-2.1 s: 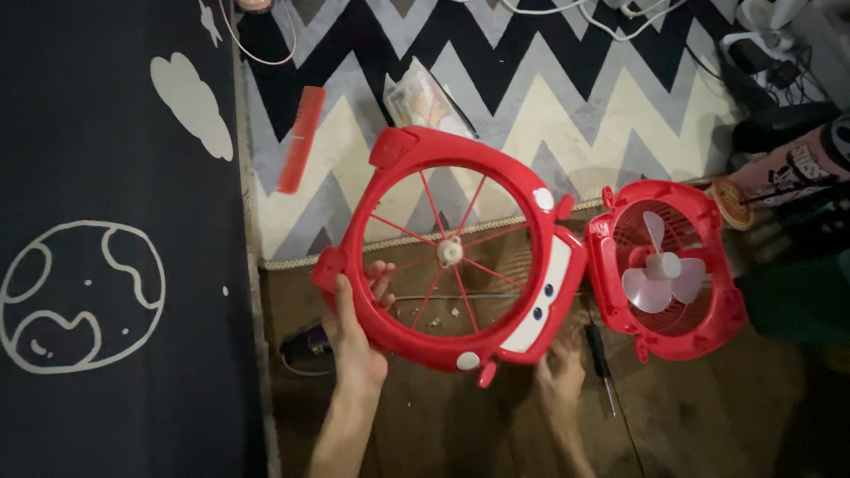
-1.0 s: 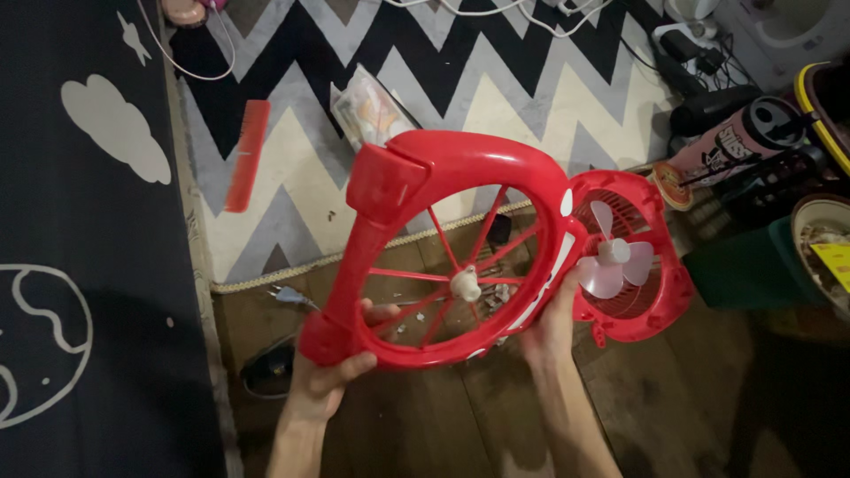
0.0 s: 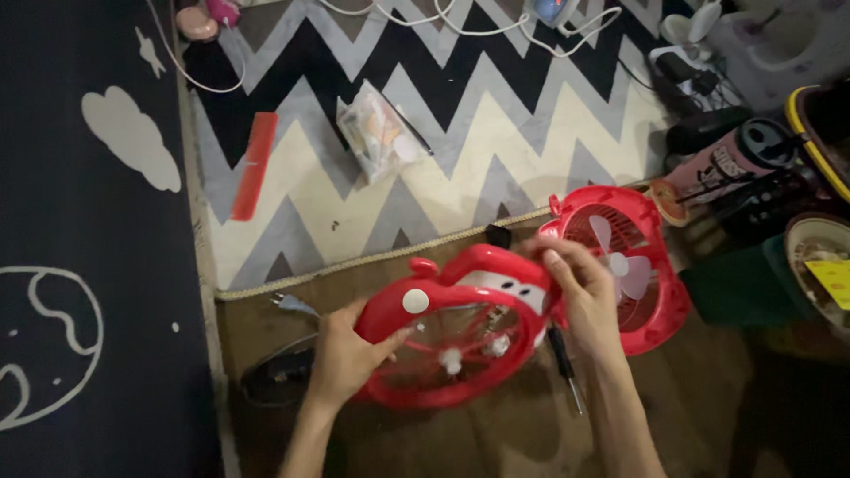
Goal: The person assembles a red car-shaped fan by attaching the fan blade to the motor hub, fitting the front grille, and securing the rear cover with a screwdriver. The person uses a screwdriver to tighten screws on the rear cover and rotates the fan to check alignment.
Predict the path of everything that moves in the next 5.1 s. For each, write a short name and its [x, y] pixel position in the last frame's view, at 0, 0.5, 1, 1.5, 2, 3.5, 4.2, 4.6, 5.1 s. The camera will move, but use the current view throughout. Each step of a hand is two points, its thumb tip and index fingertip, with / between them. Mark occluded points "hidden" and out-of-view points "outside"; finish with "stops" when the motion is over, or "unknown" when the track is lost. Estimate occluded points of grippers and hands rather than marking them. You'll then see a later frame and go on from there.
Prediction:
red car-face front grille: [452, 332] [448, 319] [455, 312] [391, 291] [367, 263] [401, 285] [438, 306] [445, 307] [458, 294]
red rear fan housing with blades: [615, 268] [615, 268] [615, 268] [615, 268] [615, 268] [431, 297] [445, 298] [453, 305] [454, 303]
left hand: [413, 330]/[399, 302] [416, 340]/[400, 320] [392, 321]/[384, 300] [324, 310]/[323, 310] [300, 299]/[304, 301] [296, 323]/[319, 316] [349, 332]/[367, 338] [359, 335]/[379, 337] [373, 324]/[392, 324]
right hand: [554, 256]/[537, 254] [532, 289]/[537, 254] [567, 255]/[565, 235] [653, 287]/[668, 283] [681, 299]/[729, 306] [450, 373]/[460, 356] [443, 387]/[432, 374] [519, 407]/[493, 418] [523, 271]/[538, 236]

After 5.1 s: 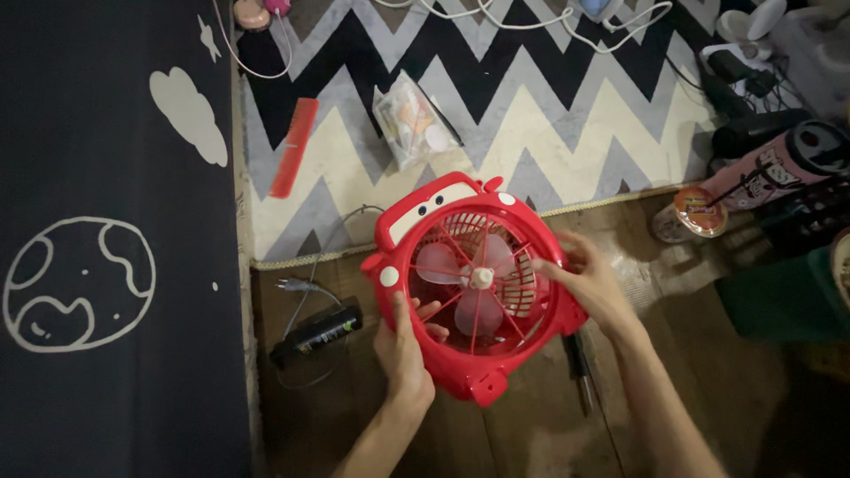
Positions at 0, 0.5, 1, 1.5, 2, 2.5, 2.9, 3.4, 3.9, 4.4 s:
red car-face front grille: [478, 279] [471, 287] [462, 284] [466, 279] [464, 275] [468, 275] [470, 274] [471, 281] stops
red rear fan housing with blades: [471, 281] [454, 304] [463, 289] [466, 283] [463, 281] [467, 280] [470, 279] [473, 285] stops
left hand: [395, 298]/[412, 302] [425, 323]/[370, 310] [412, 321]/[351, 318] [419, 314]/[367, 309] [409, 308]/[380, 298] [418, 310]/[395, 306] [461, 344]/[431, 335] [467, 368]/[452, 354] [469, 378]/[459, 365] [462, 373]/[459, 362]
right hand: [543, 262]/[561, 230] [533, 265]/[544, 232] [517, 257]/[527, 229] [523, 256]/[532, 228] [520, 251]/[529, 220] [524, 250]/[526, 241] [530, 250]/[528, 255] [541, 262]/[535, 263] [610, 256]/[597, 258] [573, 283]/[567, 273]

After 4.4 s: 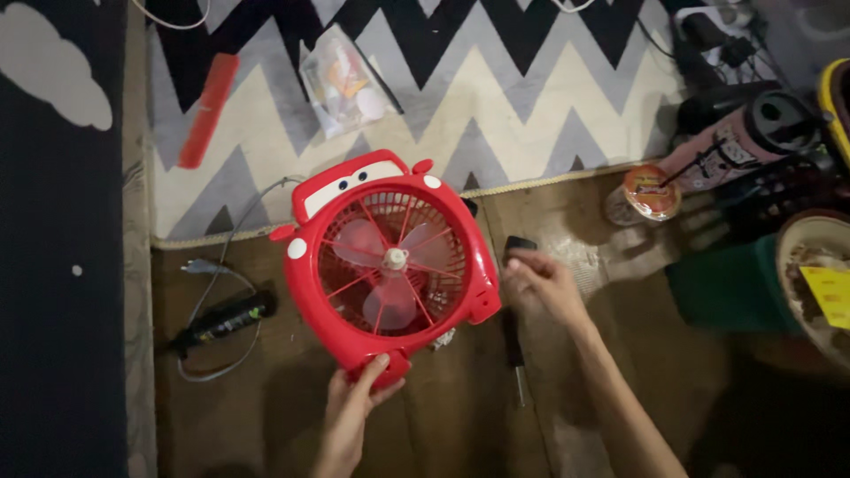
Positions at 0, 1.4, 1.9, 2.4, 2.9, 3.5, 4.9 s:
red car-face front grille: [392, 262] [395, 256] [397, 258] [399, 259] [399, 266] [392, 264] [379, 233]
red rear fan housing with blades: [392, 264] [395, 260] [396, 262] [398, 264] [399, 269] [392, 268] [404, 196]
black plastic wheel piece: [519, 250] [360, 372] [364, 373] [485, 310] [488, 304] stops
left hand: [379, 360]/[382, 347] [350, 353]/[379, 344] [351, 352]/[378, 345] [386, 365]/[394, 346] [483, 330]/[485, 325] [483, 314]/[469, 304] [367, 300]/[374, 245]
right hand: [514, 264]/[511, 253] [400, 391]/[374, 342] [373, 389]/[406, 351] [479, 321]/[510, 289] [482, 320]/[504, 284] [533, 298]/[520, 292] [462, 298]/[479, 247]

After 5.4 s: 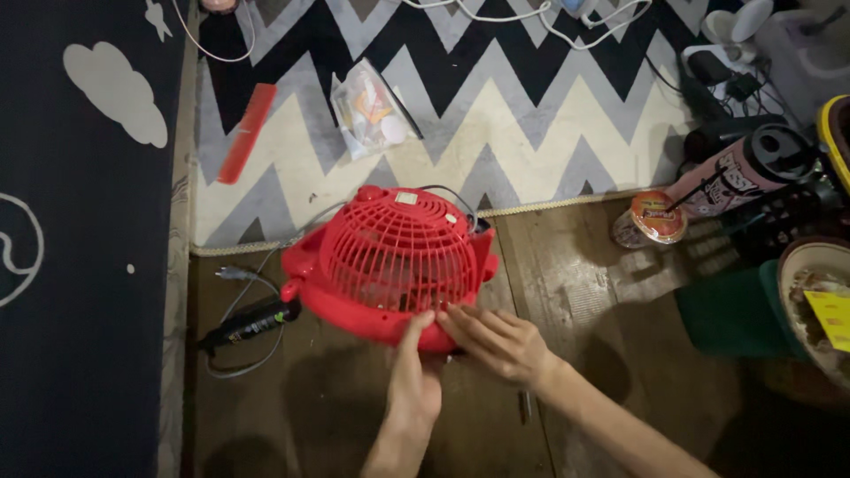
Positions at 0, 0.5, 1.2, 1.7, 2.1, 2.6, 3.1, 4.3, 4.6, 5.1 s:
red car-face front grille: [385, 316] [352, 303] hidden hidden hidden hidden hidden hidden hidden hidden
red rear fan housing with blades: [392, 263] [364, 257] [363, 260] [366, 263] [367, 265] [368, 261] [378, 262] [379, 257] [379, 255] [374, 246]
black-handled screwdriver: [525, 398] [525, 398] [534, 323] [481, 347] [467, 340] [458, 342] [457, 341] [466, 338] [466, 339] [467, 330]
left hand: [425, 318]/[419, 303] [400, 332]/[389, 310] [396, 348]/[386, 324] [397, 353]/[390, 326] [395, 357]/[390, 330] [393, 354]/[380, 320] [401, 356]/[387, 322] [401, 348]/[392, 322] [402, 346]/[392, 318] [402, 341]/[393, 319]
right hand: [461, 346]/[443, 312] [504, 349]/[506, 321] [554, 330]/[568, 309] [502, 357]/[514, 324] [485, 345]/[496, 316] [474, 354]/[477, 334] [469, 345]/[464, 313] [482, 354]/[475, 326] [474, 326]/[479, 308] [489, 343]/[486, 317]

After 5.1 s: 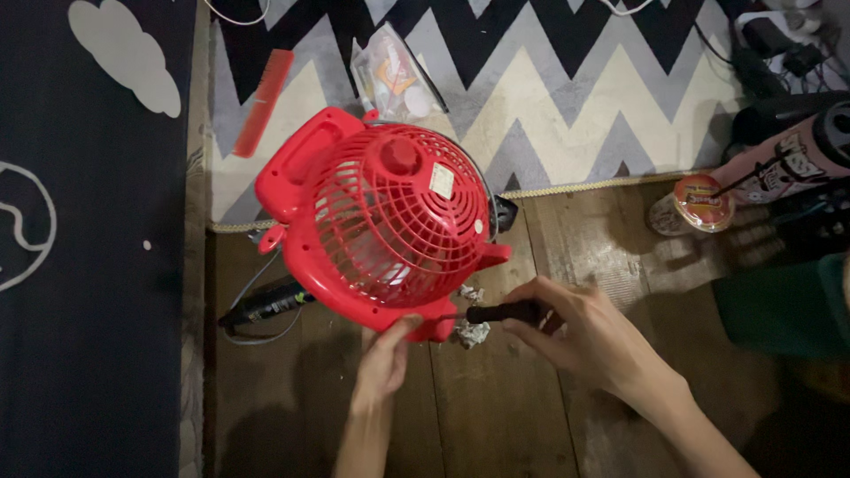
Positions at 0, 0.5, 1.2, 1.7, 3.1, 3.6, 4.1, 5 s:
red rear fan housing with blades: [389, 223] [393, 228] [400, 231] stops
black-handled screwdriver: [487, 315] [485, 316] [485, 324] [483, 321] [475, 327] stops
right hand: [512, 330]/[510, 302] [511, 348]/[496, 297] [497, 342]/[482, 289] [488, 317]/[514, 318] [483, 324]/[493, 313] [485, 327]/[481, 305] [491, 349]/[483, 315] [487, 344]/[480, 325]

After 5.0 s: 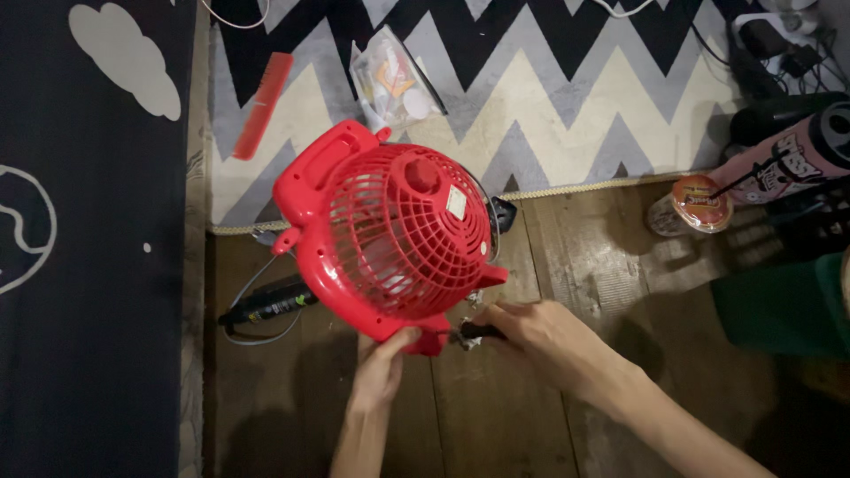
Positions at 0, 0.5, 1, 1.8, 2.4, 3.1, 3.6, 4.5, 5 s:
red rear fan housing with blades: [398, 238] [401, 242] [405, 238] [405, 239] [397, 236] [405, 238] [392, 238] [400, 248] [388, 267]
black plastic wheel piece: hidden hidden hidden hidden hidden hidden hidden [485, 347] [453, 229]
black-handled screwdriver: [474, 331] [475, 335] [478, 337] [478, 336] [468, 328] [468, 338] [579, 275] [506, 287] [505, 307]
left hand: [411, 333]/[398, 299] [414, 337]/[402, 303] [419, 338]/[409, 298] [418, 338]/[401, 298] [411, 332]/[395, 295] [413, 337]/[400, 298] [394, 339]/[387, 295] [461, 354]/[445, 285] [449, 274]/[410, 198]
right hand: [489, 346]/[481, 327] [485, 353]/[480, 319] [484, 328]/[476, 325] [480, 339]/[477, 330] [500, 344]/[470, 313] [467, 331]/[475, 352] [560, 283]/[559, 295] [487, 299]/[477, 282] [468, 339]/[476, 325]

